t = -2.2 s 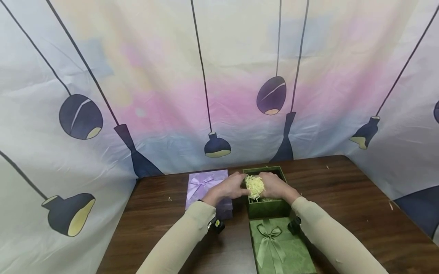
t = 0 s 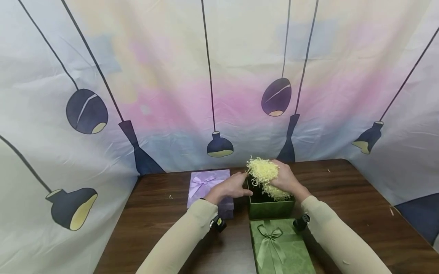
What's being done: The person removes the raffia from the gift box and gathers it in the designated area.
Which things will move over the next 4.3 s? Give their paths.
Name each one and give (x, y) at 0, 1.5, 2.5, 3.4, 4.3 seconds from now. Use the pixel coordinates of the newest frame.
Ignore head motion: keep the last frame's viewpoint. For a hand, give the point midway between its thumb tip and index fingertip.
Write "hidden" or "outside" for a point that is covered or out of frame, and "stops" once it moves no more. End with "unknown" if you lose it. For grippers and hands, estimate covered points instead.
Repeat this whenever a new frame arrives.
yellow shredded raffia bunch: (265, 175) (278, 167) (290, 170) (296, 172) (302, 181)
right hand: (260, 173) (274, 164) (286, 165) (292, 169) (295, 176)

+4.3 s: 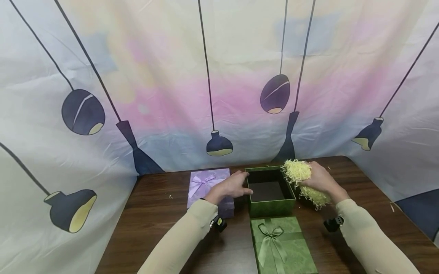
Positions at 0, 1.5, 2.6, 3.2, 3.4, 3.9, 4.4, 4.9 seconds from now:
yellow shredded raffia bunch: (303, 180) (306, 194) (315, 196) stops
left hand: (246, 183) (246, 183) (244, 180) (223, 180) (214, 181) (199, 183) (190, 188) (189, 190)
right hand: (295, 174) (295, 189) (294, 185) (279, 167) (270, 167) (247, 174) (229, 180) (225, 183)

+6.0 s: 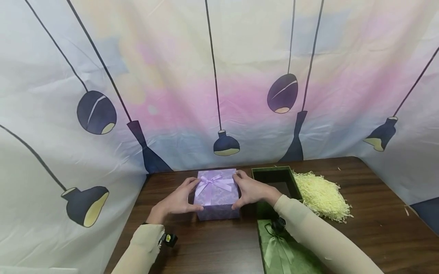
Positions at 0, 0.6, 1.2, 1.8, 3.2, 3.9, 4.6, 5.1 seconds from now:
purple gift box lid with bow: (217, 187) (216, 187) (216, 187) (215, 185) (216, 190) (217, 199) (215, 211) (215, 218)
left hand: (197, 194) (196, 194) (196, 194) (195, 192) (195, 198) (195, 207) (193, 218) (192, 227)
right hand: (227, 191) (226, 192) (225, 192) (225, 189) (229, 194) (230, 203) (228, 214) (230, 220)

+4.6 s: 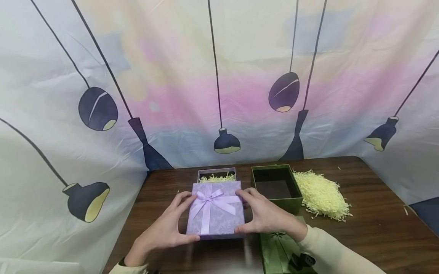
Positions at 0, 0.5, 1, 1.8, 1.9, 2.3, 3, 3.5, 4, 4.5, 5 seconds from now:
purple gift box lid with bow: (216, 209) (216, 216) (215, 224) (216, 234) (216, 235) (216, 239) (218, 243) (218, 245) stops
left hand: (193, 216) (193, 224) (192, 233) (194, 243) (194, 244) (194, 247) (196, 250) (196, 253) stops
right hand: (229, 211) (230, 217) (230, 225) (230, 233) (229, 234) (229, 238) (229, 242) (229, 245) (229, 246) stops

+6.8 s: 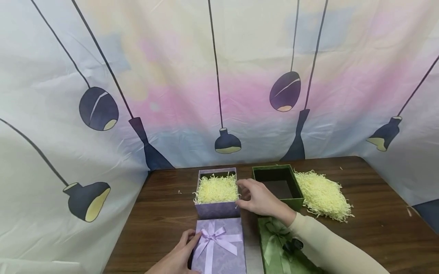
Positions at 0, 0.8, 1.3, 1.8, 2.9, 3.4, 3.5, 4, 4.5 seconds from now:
left hand: (199, 254) (198, 254) (198, 253) (198, 254) (196, 254) (197, 251) (197, 252) (199, 244) (203, 222)
right hand: (231, 194) (228, 185) stops

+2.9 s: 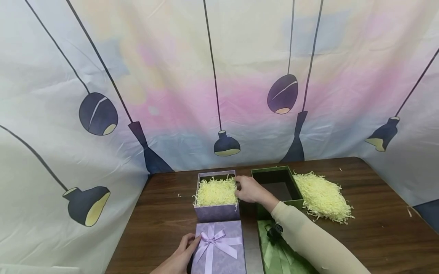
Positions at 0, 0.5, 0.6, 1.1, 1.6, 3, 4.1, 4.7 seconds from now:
yellow shredded raffia bunch: (216, 193) (216, 193) (216, 193) (216, 193) (216, 193) (216, 193) (224, 191) (225, 192)
left hand: (196, 258) (197, 254) (197, 255) (199, 247) (202, 225) (210, 187) (219, 193) (222, 194)

